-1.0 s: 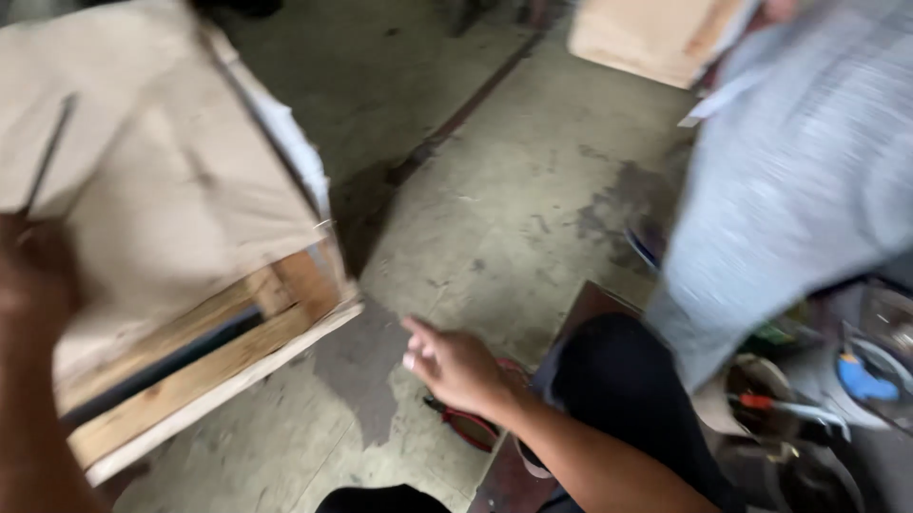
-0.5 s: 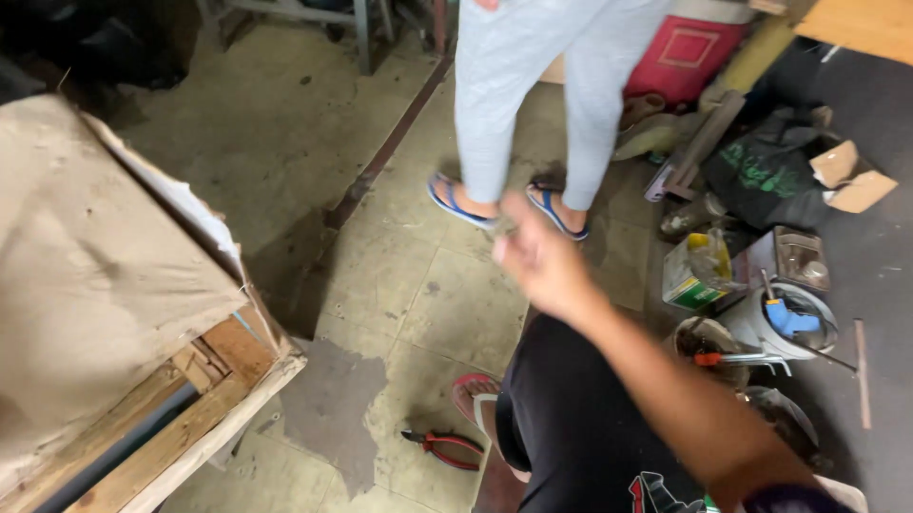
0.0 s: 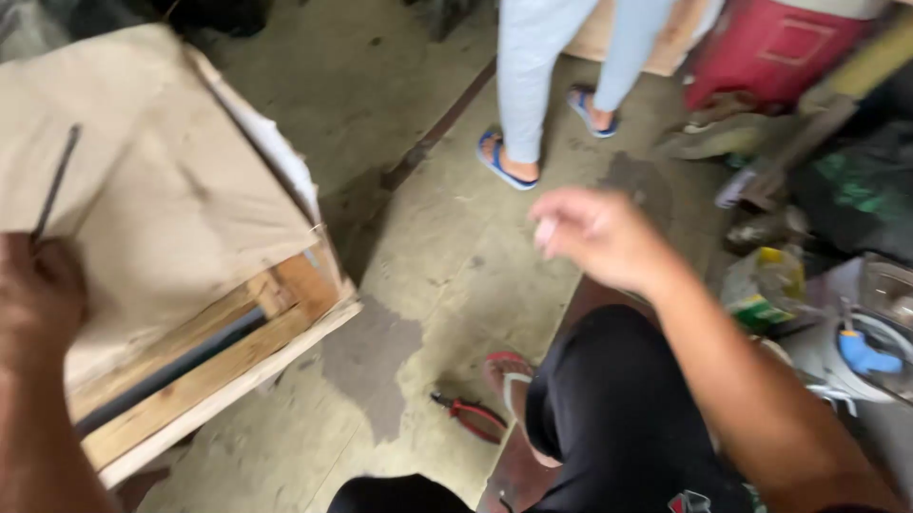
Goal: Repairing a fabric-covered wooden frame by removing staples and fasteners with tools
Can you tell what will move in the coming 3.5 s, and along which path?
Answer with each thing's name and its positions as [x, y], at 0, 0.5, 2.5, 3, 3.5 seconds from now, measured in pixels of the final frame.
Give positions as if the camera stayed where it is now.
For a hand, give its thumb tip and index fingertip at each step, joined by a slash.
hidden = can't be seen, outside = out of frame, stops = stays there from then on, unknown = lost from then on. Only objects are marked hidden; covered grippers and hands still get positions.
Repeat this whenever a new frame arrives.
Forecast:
screwdriver with long dark shaft: [47, 208] [25, 218] [398, 386] [398, 386] hidden
left hand: [36, 249]/[42, 236] [28, 255]/[9, 269] unknown
right hand: [544, 232]/[533, 220] [433, 422]/[408, 404] unknown

